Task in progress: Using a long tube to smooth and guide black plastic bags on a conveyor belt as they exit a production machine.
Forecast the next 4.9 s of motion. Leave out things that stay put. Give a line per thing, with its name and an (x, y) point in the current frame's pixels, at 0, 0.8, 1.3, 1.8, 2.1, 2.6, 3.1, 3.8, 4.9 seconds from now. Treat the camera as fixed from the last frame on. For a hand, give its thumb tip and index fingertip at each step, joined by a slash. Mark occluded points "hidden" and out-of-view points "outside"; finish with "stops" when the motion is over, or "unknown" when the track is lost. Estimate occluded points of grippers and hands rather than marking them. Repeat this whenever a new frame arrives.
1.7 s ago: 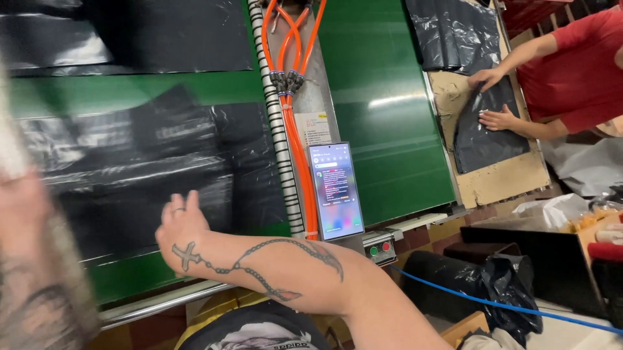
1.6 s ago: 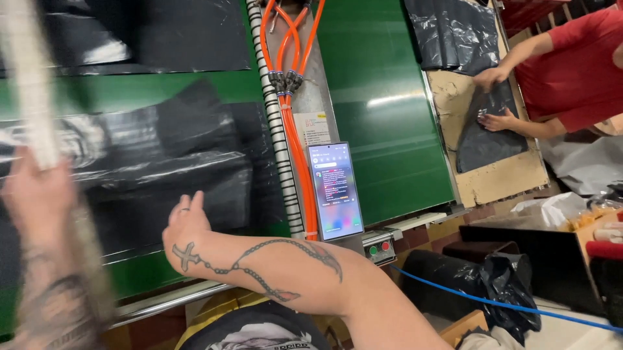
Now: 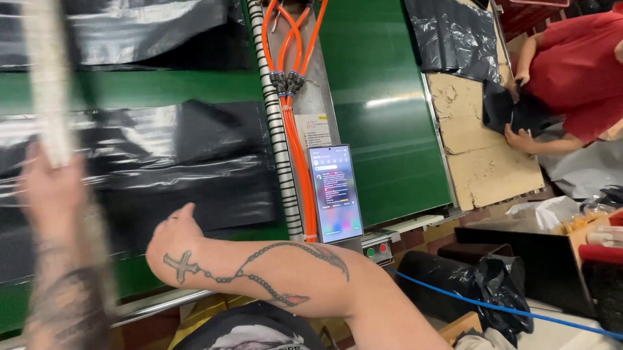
long white wrapped tube: (56, 131) hidden hidden (211, 112) (133, 135) hidden hidden (89, 150) (135, 107)
right hand: (162, 261)/(159, 247) (163, 267)/(169, 272) (161, 265)/(161, 261) (194, 306)/(185, 287) (188, 294)/(181, 299) (176, 279)/(178, 289) (168, 284)/(164, 287) (179, 302)/(175, 291) (322, 240)/(357, 190)

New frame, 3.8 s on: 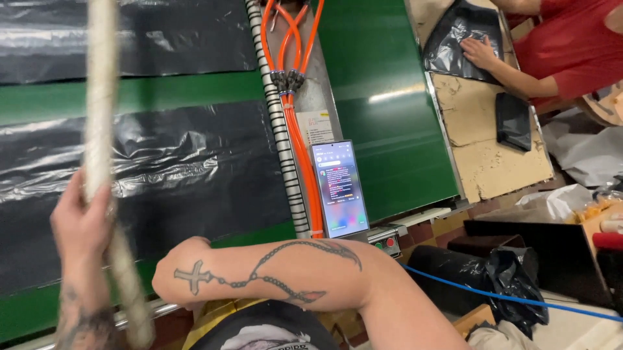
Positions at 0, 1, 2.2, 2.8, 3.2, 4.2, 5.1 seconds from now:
long white wrapped tube: (97, 156) (141, 112) hidden (204, 154) (109, 206) (6, 180) outside
left hand: (106, 188)/(90, 166) (157, 129)/(134, 116) unknown
right hand: (191, 302)/(186, 292) (331, 237)/(364, 185) (339, 305)/(355, 255) outside (219, 339)/(222, 320) (99, 267)/(111, 236) (186, 254)/(198, 230)

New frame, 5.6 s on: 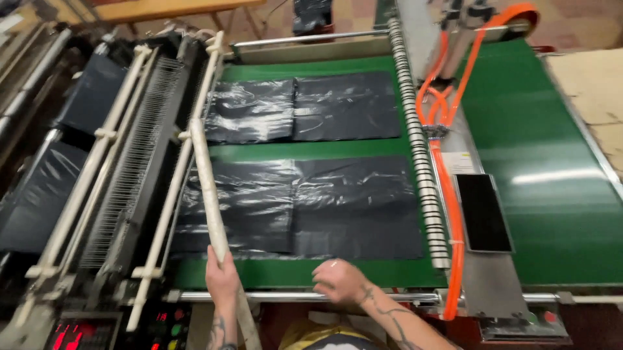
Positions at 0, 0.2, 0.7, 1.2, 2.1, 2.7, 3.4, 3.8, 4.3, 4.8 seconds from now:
long white wrapped tube: (214, 222) (280, 198) (281, 218) (215, 220) (318, 206) (196, 226) (200, 220) (205, 222) stops
left hand: (229, 255)/(212, 247) (285, 216)/(276, 206) (264, 270)/(256, 251) (226, 278)/(208, 264) (313, 228)/(305, 211) (216, 278)/(197, 268) stops
right hand: (317, 283)/(316, 278) (313, 267)/(317, 246) (340, 258)/(354, 243) (338, 260)/(351, 245) (352, 238)/(376, 226) (333, 255)/(344, 243) (337, 252)/(340, 246) (349, 247)/(344, 237) (352, 251)/(346, 251) (346, 261)/(348, 268)

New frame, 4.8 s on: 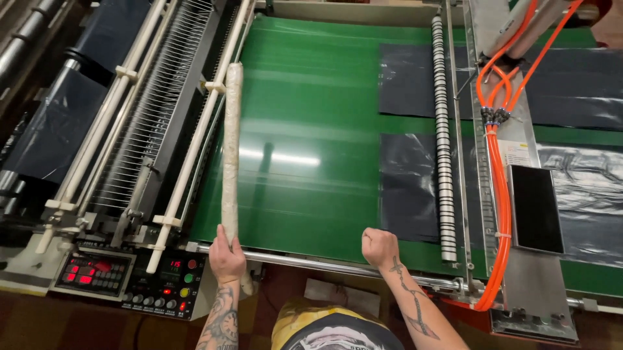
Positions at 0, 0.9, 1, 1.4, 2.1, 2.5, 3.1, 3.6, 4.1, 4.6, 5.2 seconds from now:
long white wrapped tube: (230, 180) (313, 150) (354, 156) (337, 190) (252, 206) (251, 206) (312, 167) (300, 185) (226, 190) (267, 187) (292, 175)
left hand: (235, 239)/(221, 225) (319, 161)/(309, 147) (357, 170)/(350, 154) (327, 209)/(322, 190) (254, 240)/(241, 225) (252, 237)/(238, 224) (314, 182)/(306, 171) (282, 229)/(275, 210) (236, 239)/(220, 226) (274, 214)/(260, 201) (279, 227)/(272, 210)
right hand: (368, 239)/(369, 246) (351, 242)/(366, 221) (370, 215)/(397, 203) (365, 235)/(374, 221) (363, 232)/(373, 224) (364, 233)/(373, 224) (335, 241)/(339, 216) (363, 235)/(374, 223) (361, 235)/(371, 225) (343, 248)/(344, 239) (361, 236)/(372, 222)

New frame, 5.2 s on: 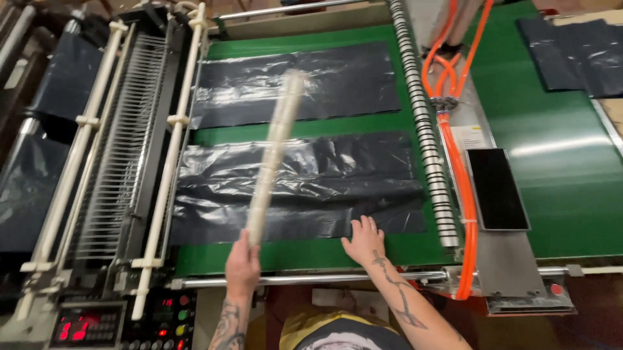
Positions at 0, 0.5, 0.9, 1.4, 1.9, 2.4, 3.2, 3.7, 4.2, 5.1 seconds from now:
long white wrapped tube: (263, 192) (204, 206) (204, 201) (323, 211) (216, 215) (187, 221) (276, 199) (188, 210) (218, 187) (256, 185)
left hand: (259, 246)/(249, 230) (220, 245)/(202, 236) (216, 215)/(200, 207) (322, 220)/(314, 207) (225, 263)/(207, 253) (204, 253)/(185, 245) (272, 227)/(265, 207) (205, 240)/(183, 229) (232, 211)/(213, 198) (260, 214)/(246, 195)
right hand: (343, 240)/(353, 223) (341, 240)/(351, 222) (308, 248)/(309, 232) (344, 231)/(356, 217) (340, 237)/(353, 220) (333, 234)/(347, 219) (349, 244)/(361, 233) (344, 242)/(358, 227) (294, 253)/(292, 237) (346, 249)/(359, 234)

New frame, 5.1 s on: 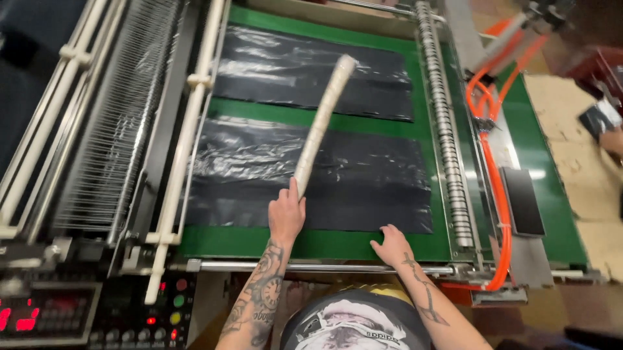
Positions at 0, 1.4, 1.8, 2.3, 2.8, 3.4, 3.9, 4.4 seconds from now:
long white wrapped tube: (304, 170) (316, 197) (234, 187) (271, 153) (345, 178) (247, 182) (278, 157) (341, 191)
left hand: (303, 200)/(292, 179) (309, 228)/(301, 205) (243, 227)/(224, 210) (277, 185)/(264, 165) (340, 201)/(332, 179) (257, 233)/(238, 217) (287, 184)/(271, 167) (329, 223)/(323, 200)
right hand: (371, 242)/(381, 230) (375, 238)/(384, 228) (364, 232)/(368, 220) (333, 239)/(326, 220) (387, 251)/(390, 246) (384, 249)/(388, 247) (351, 243)/(341, 230) (385, 257)/(389, 259)

